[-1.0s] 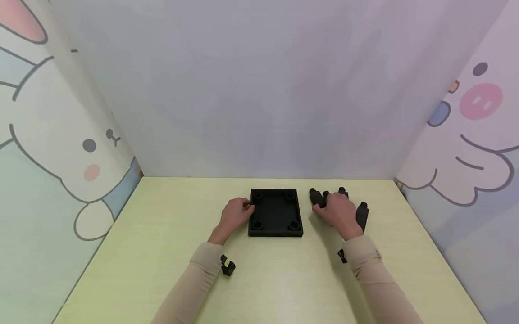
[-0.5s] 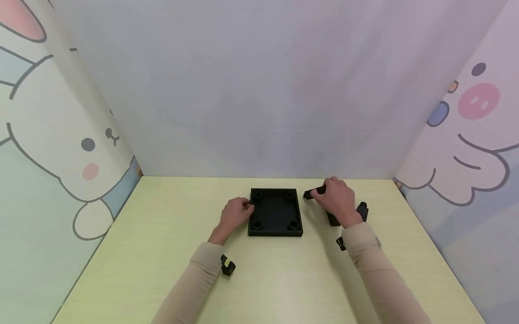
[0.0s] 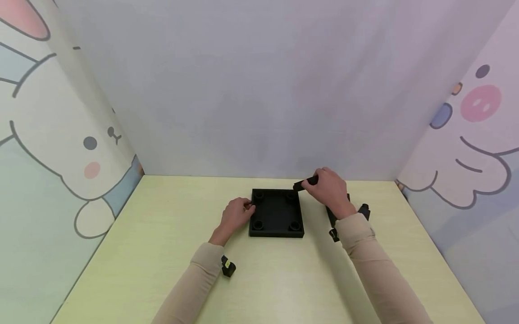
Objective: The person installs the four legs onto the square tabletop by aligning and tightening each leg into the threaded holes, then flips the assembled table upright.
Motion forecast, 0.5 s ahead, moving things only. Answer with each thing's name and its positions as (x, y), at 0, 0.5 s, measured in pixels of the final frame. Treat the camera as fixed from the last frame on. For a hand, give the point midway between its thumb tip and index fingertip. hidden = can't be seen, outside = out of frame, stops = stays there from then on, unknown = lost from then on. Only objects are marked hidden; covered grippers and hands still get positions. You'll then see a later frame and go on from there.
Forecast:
black table leg: (307, 183) (295, 178)
right hand: (312, 184) (299, 179)

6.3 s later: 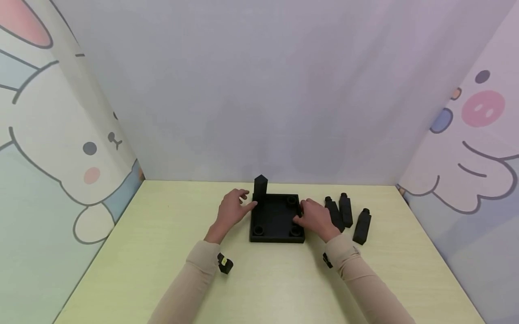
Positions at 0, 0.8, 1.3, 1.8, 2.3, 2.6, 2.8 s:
left hand: (252, 200) (261, 180) stops

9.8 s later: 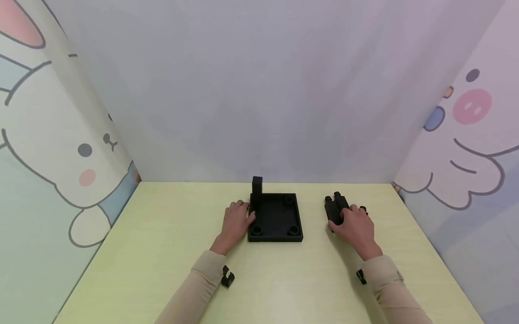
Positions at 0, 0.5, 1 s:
black table leg: (333, 212) (330, 203) (327, 196)
right hand: (340, 224) (339, 211) (332, 198)

